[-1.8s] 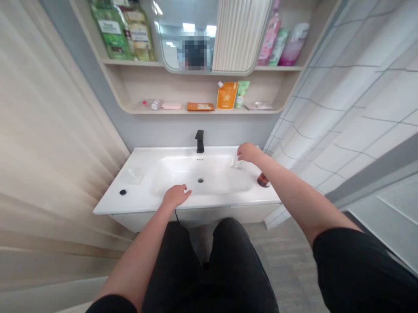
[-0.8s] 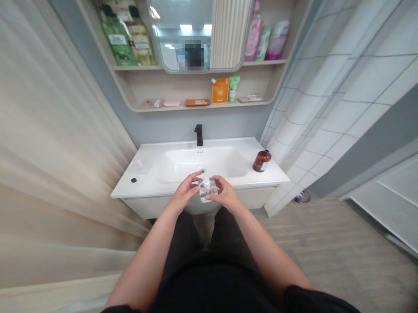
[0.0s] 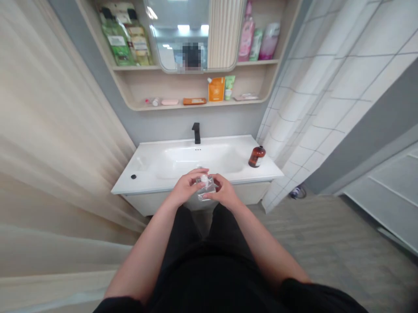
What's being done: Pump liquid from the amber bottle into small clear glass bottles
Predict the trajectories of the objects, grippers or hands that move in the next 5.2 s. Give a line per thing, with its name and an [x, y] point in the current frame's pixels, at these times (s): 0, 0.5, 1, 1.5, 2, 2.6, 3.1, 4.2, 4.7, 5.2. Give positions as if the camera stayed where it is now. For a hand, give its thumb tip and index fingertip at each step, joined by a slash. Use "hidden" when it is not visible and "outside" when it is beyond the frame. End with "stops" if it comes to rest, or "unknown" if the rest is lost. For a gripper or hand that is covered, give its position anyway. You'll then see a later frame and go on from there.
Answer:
small clear glass bottle: [206, 190] [200, 194] [199, 195] [201, 192] [202, 192] [202, 192] [203, 192] [208, 182] [207, 182] [199, 179]
white pump cap with tube: [204, 179] [198, 182] [196, 183] [198, 178] [196, 175] [192, 171] [189, 170] [137, 175] [144, 165] [144, 165]
left hand: [209, 184]/[208, 179] [208, 189]/[200, 162] [207, 193]/[206, 171] [204, 186]/[201, 174] [201, 179]/[202, 173] [196, 176]/[196, 167] [192, 175]/[190, 168] [142, 179]/[138, 181] [143, 175]/[136, 172] [203, 188]/[196, 173]
right hand: [201, 196]/[205, 178] [196, 202]/[199, 184] [195, 203]/[199, 184] [196, 200]/[201, 182] [197, 200]/[202, 182] [197, 200]/[202, 183] [198, 201]/[203, 183] [203, 188]/[209, 175] [204, 189]/[209, 176] [195, 186]/[201, 172]

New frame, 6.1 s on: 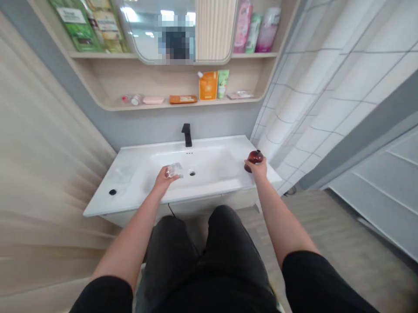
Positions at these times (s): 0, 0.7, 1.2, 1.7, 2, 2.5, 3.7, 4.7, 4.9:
amber bottle: [253, 160] [200, 166] [191, 172] [189, 173] stops
right hand: [245, 161]/[258, 156] [194, 171]/[199, 162] [186, 179]/[190, 167] [185, 183]/[187, 170] stops

